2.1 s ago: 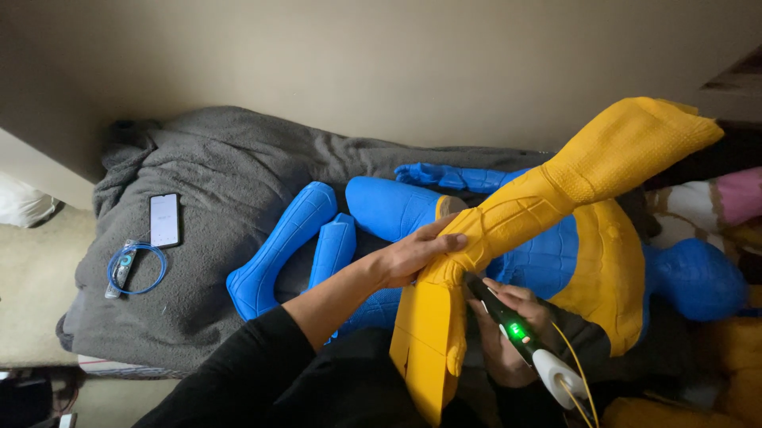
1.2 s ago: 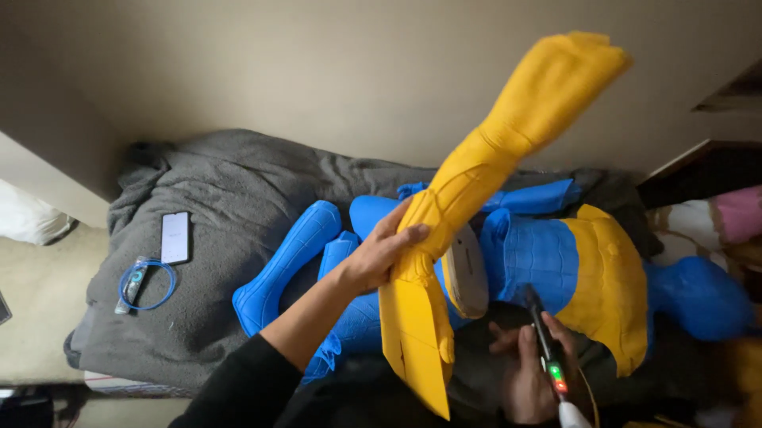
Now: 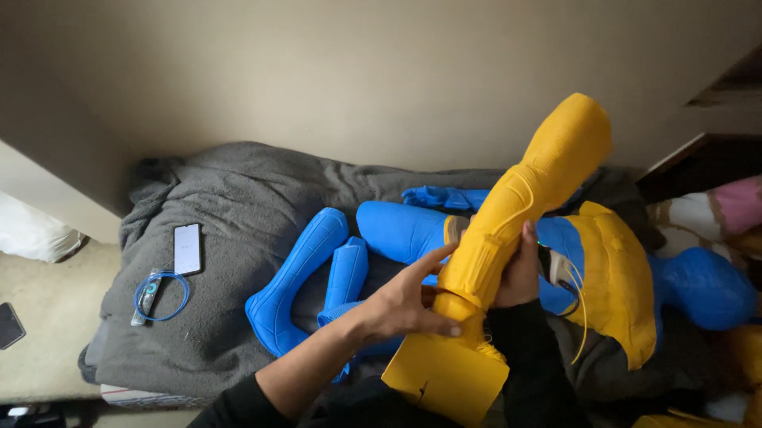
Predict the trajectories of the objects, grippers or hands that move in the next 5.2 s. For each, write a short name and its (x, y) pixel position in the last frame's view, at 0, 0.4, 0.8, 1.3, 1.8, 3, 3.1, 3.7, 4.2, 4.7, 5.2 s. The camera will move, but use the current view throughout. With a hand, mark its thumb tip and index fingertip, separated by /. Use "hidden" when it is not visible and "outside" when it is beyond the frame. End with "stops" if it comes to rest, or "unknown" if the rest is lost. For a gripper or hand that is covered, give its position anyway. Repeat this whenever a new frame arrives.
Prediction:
yellow 3D-printed arm piece: (498, 229) (495, 235) (499, 237) (499, 242) (482, 240) (461, 241) (458, 238) (456, 238) (455, 241) (448, 239) (445, 237)
black and white 3D pen: (550, 260) (551, 266) (559, 267) (550, 270) (528, 271) (505, 245) (502, 242) (527, 261) (570, 337) (548, 336) (537, 329)
left hand: (461, 332)/(457, 247) (455, 332)/(454, 264) (460, 339)/(462, 233) (474, 328)/(487, 246) (469, 319)/(486, 234) (451, 280)/(454, 243) (435, 258)/(452, 241) (450, 271)/(458, 249) (449, 272)/(459, 251) (445, 270)/(452, 248) (443, 267)/(449, 251)
right hand: (533, 223)/(488, 212) (537, 225)/(493, 209) (547, 229)/(506, 201) (547, 233)/(511, 210) (513, 237)/(474, 225) (474, 232)/(458, 225) (471, 231)/(452, 227) (501, 251)/(497, 239) (522, 313)/(528, 300) (494, 319)/(504, 304) (489, 313)/(492, 299)

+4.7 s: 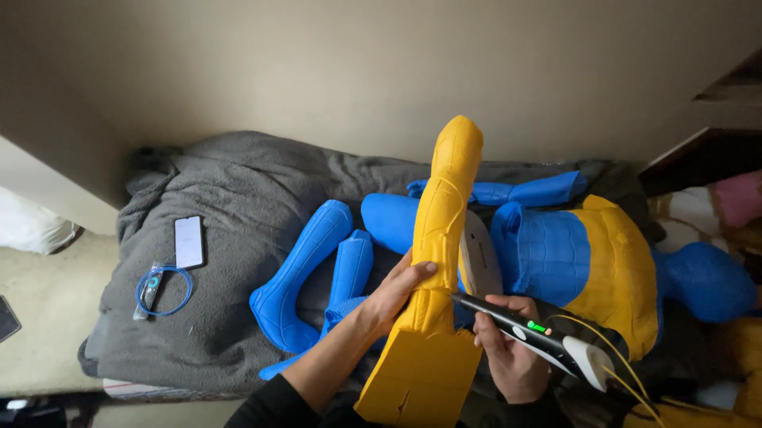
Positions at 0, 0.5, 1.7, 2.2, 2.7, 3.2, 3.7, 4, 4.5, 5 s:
black and white 3D pen: (533, 334) (523, 328) (514, 309) (503, 308) (489, 312) (472, 317) (492, 319) (508, 321) (521, 317) (522, 316)
left hand: (433, 267)/(440, 244) (430, 264)/(438, 247) (426, 252)/(435, 242) stops
right hand: (481, 317)/(491, 302) (475, 311)/(479, 297) (464, 291)/(477, 288) (455, 293)/(473, 283) (440, 293)/(457, 284) (430, 295)/(450, 285) (443, 296)/(463, 288) (453, 298)/(469, 293) (464, 298)/(482, 294) (464, 296)/(482, 292)

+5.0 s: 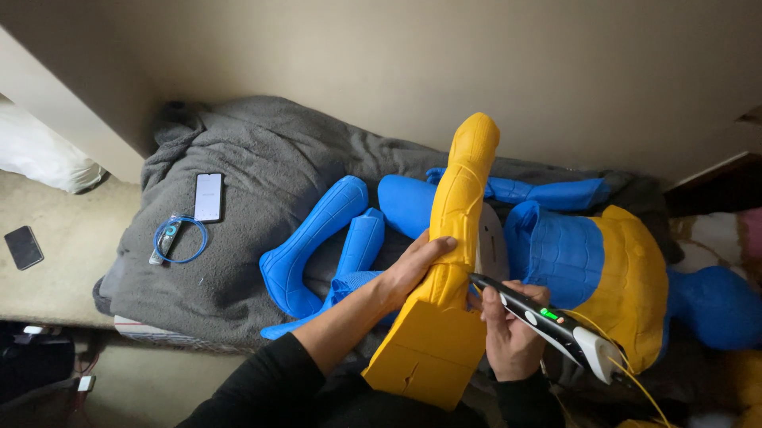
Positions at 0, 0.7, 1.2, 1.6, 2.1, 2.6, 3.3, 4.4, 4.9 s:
black and white 3D pen: (545, 321) (526, 319) (539, 327) (542, 324) (539, 321) (539, 323) (537, 321) (555, 307) (550, 306)

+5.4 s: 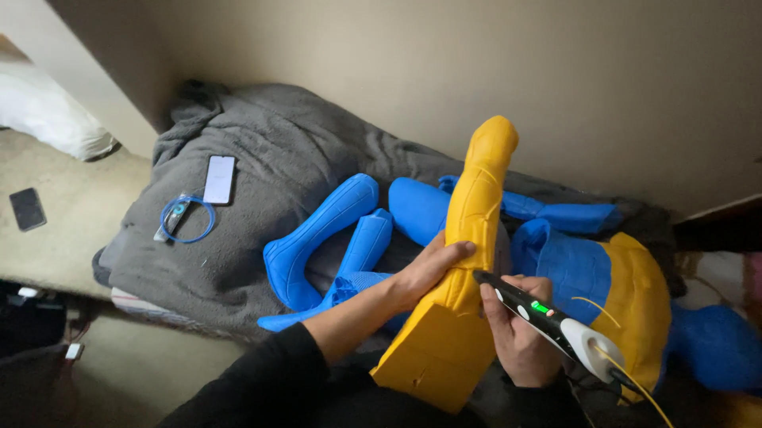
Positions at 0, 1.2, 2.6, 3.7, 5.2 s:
black and white 3D pen: (539, 315) (526, 313) (541, 322) (547, 322) (574, 326)
left hand: (472, 246)/(488, 240) (483, 247)/(492, 226) (484, 244)/(492, 225) (485, 245)/(488, 223) (470, 242)/(479, 216)
right hand: (484, 289)/(504, 285) (474, 289)/(504, 282) (489, 291)/(521, 293) (486, 295)/(513, 290) (519, 293)/(530, 296)

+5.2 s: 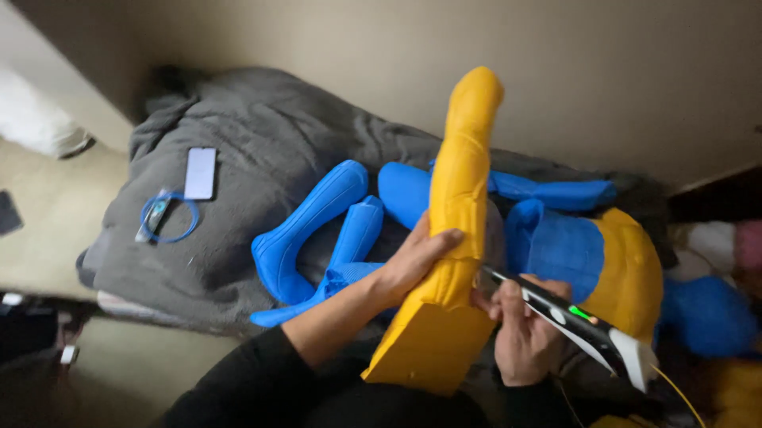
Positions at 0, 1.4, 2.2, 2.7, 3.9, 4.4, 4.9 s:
yellow 3D-printed arm piece: (458, 204) (457, 190) stops
black and white 3D pen: (569, 319) (529, 308) (528, 309) (523, 312) (526, 316) (526, 320) (513, 329)
left hand: (461, 235)/(470, 206) (423, 218)/(462, 232) stops
right hand: (512, 286)/(524, 288) (476, 282)/(491, 280) (478, 285)/(490, 282) (474, 285)/(493, 284) (477, 287)/(495, 285) (477, 287)/(498, 286) (466, 289)/(493, 286)

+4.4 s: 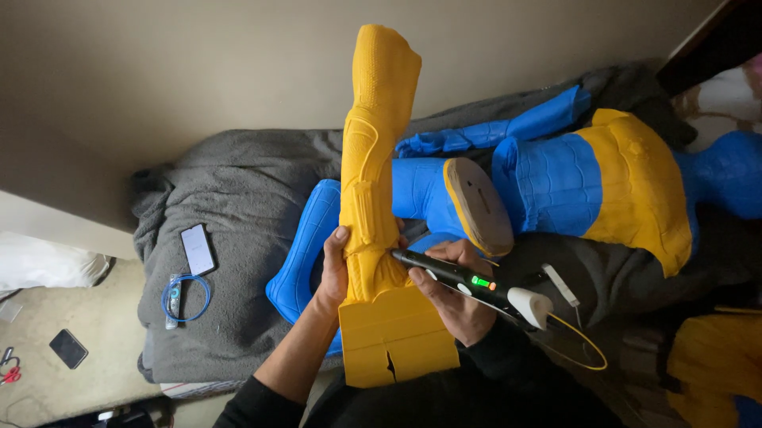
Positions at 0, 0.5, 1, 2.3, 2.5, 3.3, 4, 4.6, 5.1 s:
yellow 3D-printed arm piece: (367, 187) (366, 186) (367, 187) (370, 185) (370, 186) (369, 187) (360, 181) (322, 151) (347, 127)
black and white 3D pen: (472, 284) (462, 298) (465, 294) (470, 291) (471, 292) (475, 285) (518, 285) (521, 285) (462, 196)
left hand: (343, 227)/(394, 221) (343, 225)/(395, 223) (344, 227)/(393, 223) (345, 225)/(397, 220) (346, 226)/(397, 221) (346, 225)/(397, 223) (341, 230)/(394, 217) (334, 218)/(371, 190) (416, 231)/(354, 161)
right hand: (414, 271)/(436, 263) (406, 277)/(430, 265) (409, 276)/(434, 263) (412, 276)/(434, 263) (414, 273)/(435, 264) (419, 271)/(440, 260) (463, 266)/(471, 258) (480, 272)/(484, 254) (428, 214)/(413, 194)

